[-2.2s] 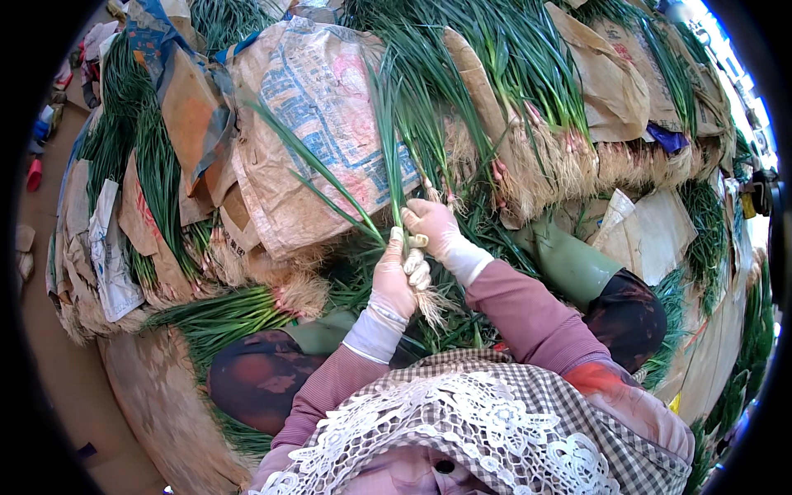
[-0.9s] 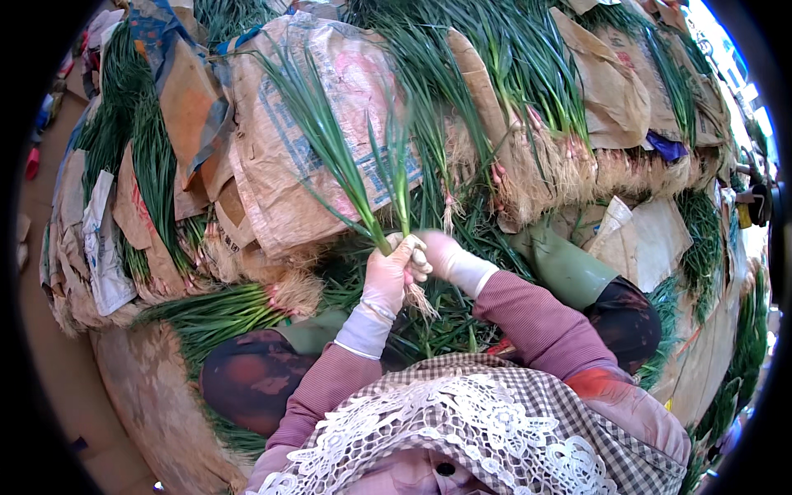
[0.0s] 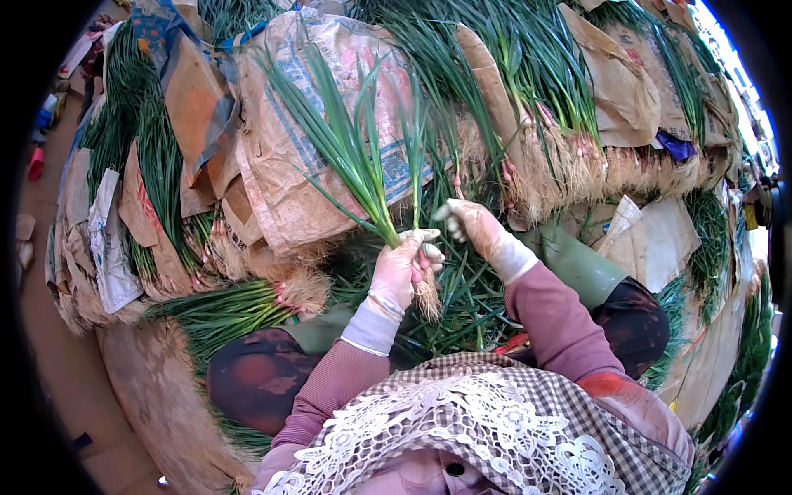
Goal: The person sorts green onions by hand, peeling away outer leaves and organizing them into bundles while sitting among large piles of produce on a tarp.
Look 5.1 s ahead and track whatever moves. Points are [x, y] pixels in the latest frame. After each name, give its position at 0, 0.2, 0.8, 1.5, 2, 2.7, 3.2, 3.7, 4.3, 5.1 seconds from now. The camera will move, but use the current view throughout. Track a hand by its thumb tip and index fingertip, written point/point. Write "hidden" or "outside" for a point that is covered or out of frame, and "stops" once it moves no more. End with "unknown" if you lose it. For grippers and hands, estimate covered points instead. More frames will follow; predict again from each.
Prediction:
bunch of green onions: [374, 194] [378, 198] [363, 199] [382, 203] [385, 196] [379, 190] [346, 198] [368, 204] [367, 204] [376, 205]
single green onion: hidden hidden hidden hidden hidden hidden [450, 116] [408, 174] hidden hidden
single green onion: hidden hidden hidden hidden hidden hidden hidden hidden [443, 137] [408, 172]
left hand: [415, 233]/[433, 235] [414, 233]/[438, 239] [408, 234]/[423, 236] [424, 240]/[428, 244] [417, 241]/[423, 236] [415, 225]/[423, 226] [392, 225]/[408, 226] [415, 237]/[429, 240] [408, 235]/[423, 232] [417, 244]/[421, 237]
right hand: [441, 200]/[432, 215] [419, 196]/[410, 208] [456, 166]/[460, 172] [414, 210]/[419, 217] [395, 241]/[420, 222] [494, 266]/[495, 247] [453, 169]/[457, 163] [433, 192]/[429, 218] [441, 178]/[453, 176] [421, 192]/[417, 206]

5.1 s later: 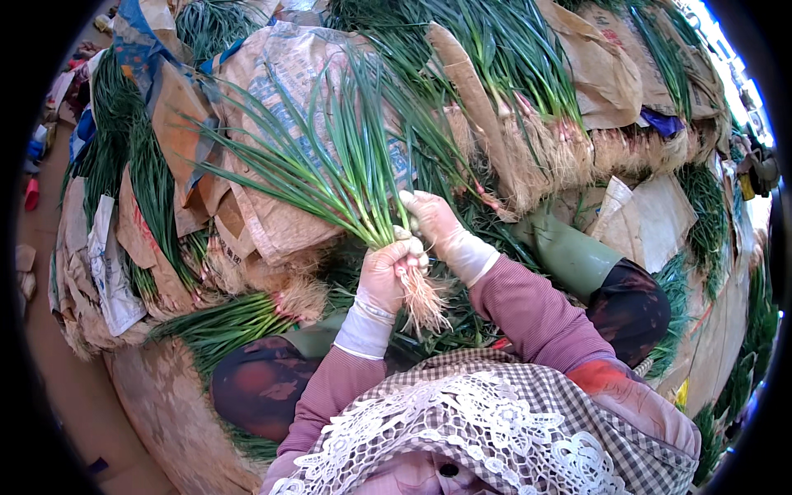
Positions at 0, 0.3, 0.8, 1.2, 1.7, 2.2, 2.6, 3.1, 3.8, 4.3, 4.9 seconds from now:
bunch of green onions: [363, 208] [363, 204] [349, 200] [362, 206] [365, 208] [364, 204] [363, 198] [366, 201] [333, 177] [315, 183] [286, 206]
loose clump of green onions: hidden hidden [423, 70] [423, 70] [423, 70] [423, 70] [423, 70] [423, 70] [423, 70] [403, 50] [417, 124]
single green onion: [391, 173] [408, 173] hidden hidden hidden hidden hidden hidden hidden hidden hidden
single green onion: hidden hidden [414, 129] [394, 164] [416, 166] [412, 158] hidden hidden hidden hidden hidden
single green onion: hidden hidden hidden [453, 170] [453, 170] [453, 170] [443, 155] [408, 167] hidden hidden hidden
left hand: [405, 243]/[408, 235] [409, 239]/[411, 228] [403, 236]/[409, 226] [403, 235]/[410, 229] [398, 236]/[406, 237] [398, 234]/[415, 231] [413, 243]/[417, 243] [403, 234]/[412, 233] [387, 225]/[389, 223] [364, 226]/[370, 224] [341, 229]/[355, 212]
right hand: [407, 192]/[403, 206] [429, 228]/[438, 227] [443, 192]/[449, 190] [402, 198]/[401, 214] [414, 185]/[402, 196] [415, 292]/[420, 288] [474, 201]/[476, 200] [414, 191]/[406, 207] [430, 168]/[443, 165] [430, 91]/[430, 95] [472, 169]/[488, 160]

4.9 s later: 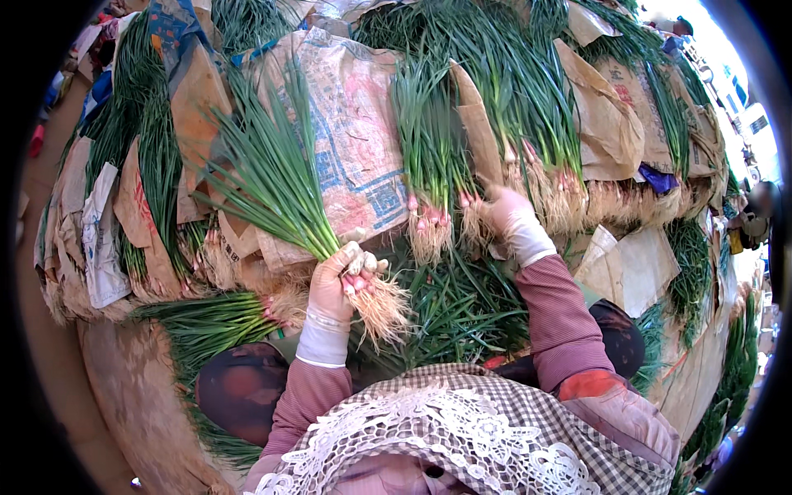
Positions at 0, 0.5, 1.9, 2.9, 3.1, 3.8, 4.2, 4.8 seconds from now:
bunch of green onions: [297, 217] [301, 239] [338, 226] [333, 220] [345, 226] [346, 228] [339, 223] [350, 229]
loose clump of green onions: [427, 155] [424, 145] [455, 168] [455, 168] [455, 168] [455, 168] [447, 170] [442, 169]
single green onion: hidden hidden hidden [442, 163] [399, 207] [405, 209] hidden hidden
left hand: [346, 247]/[361, 232] [353, 266]/[363, 262] [369, 265]/[381, 288] [373, 255]/[390, 259] [377, 256]/[395, 260] [370, 259]/[382, 272] [369, 259]/[388, 255] [373, 260]/[394, 265]
right hand: [472, 205]/[487, 199] [415, 195]/[421, 195] [383, 247]/[386, 249] [441, 220]/[443, 216] [417, 287]/[426, 274] [409, 246]/[411, 245] [450, 203]/[454, 202] [424, 233]/[405, 254]

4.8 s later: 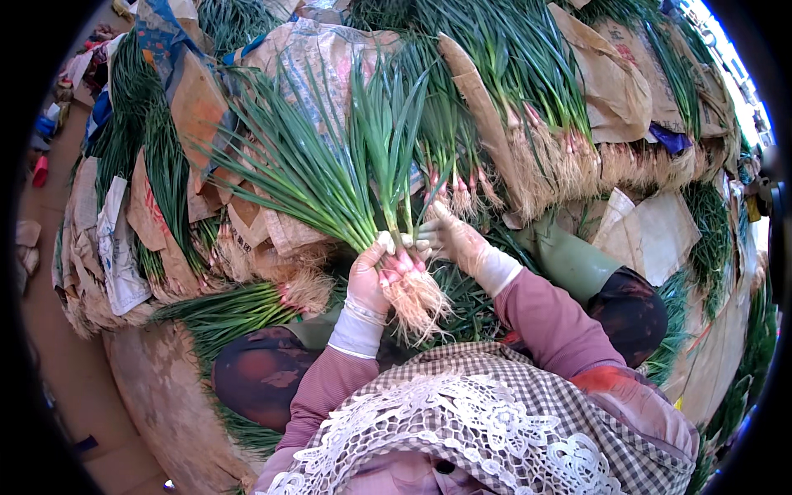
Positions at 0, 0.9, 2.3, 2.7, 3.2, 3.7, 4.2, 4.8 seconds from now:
bunch of green onions: [353, 208] [348, 207] [353, 206] [351, 202] [373, 213] [322, 188] [352, 191] [345, 187]
loose clump of green onions: [448, 142] [448, 142] [448, 142] [443, 134] [437, 123] [430, 112] [445, 135] [445, 135]
single green onion: hidden hidden [451, 119] [198, 211] [206, 306] hidden hidden hidden
left hand: [378, 237]/[400, 240] [368, 235]/[387, 234] [408, 243]/[422, 241] [433, 253]/[441, 250] [422, 268]/[429, 261] [374, 229]/[386, 214] [409, 227]/[415, 222] [391, 229]/[402, 221]
right hand: [430, 206]/[414, 230] [443, 253]/[444, 239] [466, 141]/[462, 140] [215, 229]/[207, 210] [345, 143]/[337, 131] [445, 133]/[447, 138] [421, 207]/[419, 218] [426, 206]/[431, 201]

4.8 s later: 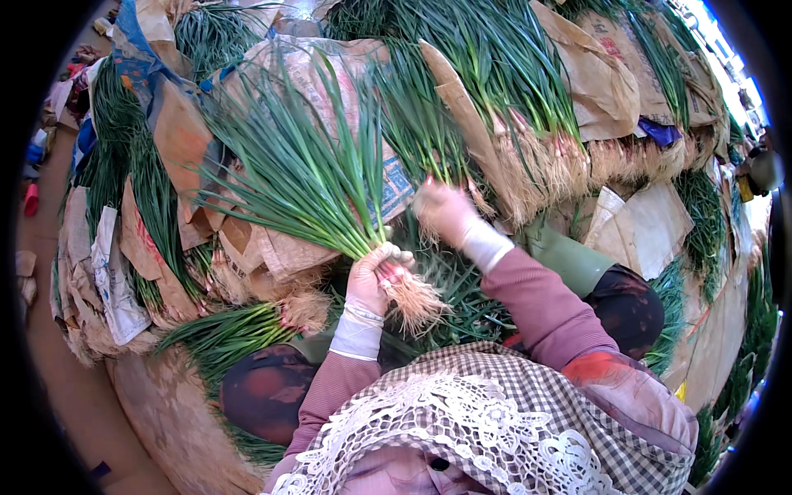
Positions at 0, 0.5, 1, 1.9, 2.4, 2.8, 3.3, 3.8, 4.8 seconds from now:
bunch of green onions: [337, 208] [350, 210] [348, 210] [360, 210] [363, 222] [356, 214] [367, 219] [359, 221] [355, 208]
single green onion: hidden hidden hidden hidden hidden hidden [170, 288] [223, 325] hidden
left hand: [385, 247]/[395, 238] [401, 246]/[409, 245] [400, 251]/[401, 243] [405, 255]/[411, 246] [409, 269]/[413, 259] [404, 262]/[412, 249] [405, 274]/[414, 270] [403, 266]/[412, 253] [407, 252]/[411, 245]
right hand: [419, 219]/[424, 213] [414, 235]/[420, 226] [425, 278]/[430, 276] [402, 204]/[401, 217] [422, 264]/[423, 261] [405, 218]/[402, 222] [230, 312]/[219, 282] [490, 129]/[487, 129] [401, 219]/[397, 225]

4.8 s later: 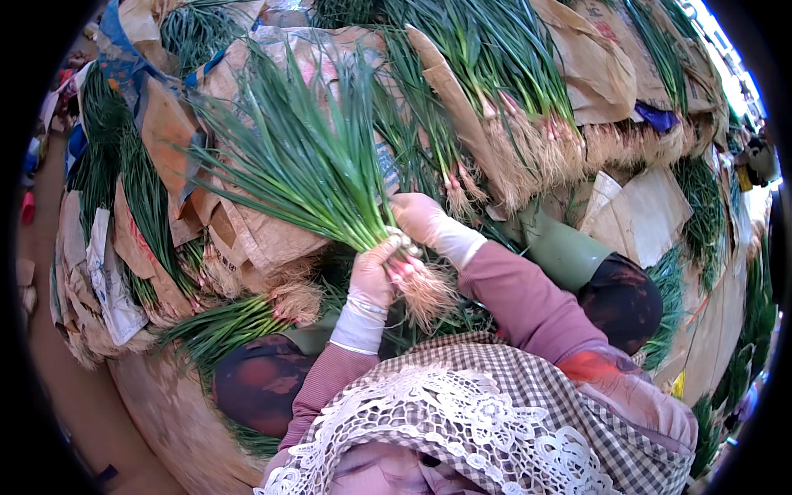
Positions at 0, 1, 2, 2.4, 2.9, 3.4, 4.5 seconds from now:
bunch of green onions: [340, 198] [339, 189] [355, 197] [353, 189] [353, 196] [353, 200] [375, 198]
left hand: [394, 242]/[399, 235] [386, 230]/[392, 219] [396, 246]/[402, 239] [392, 250]/[398, 236] [396, 237]/[409, 233] [390, 243]/[399, 237] [409, 252]/[417, 250]
right hand: [389, 208]/[385, 213] [430, 214]/[437, 210] [446, 241]/[451, 243] [446, 172]/[451, 166] [402, 196]/[397, 212] [452, 192]/[455, 195] [417, 201]/[410, 196]

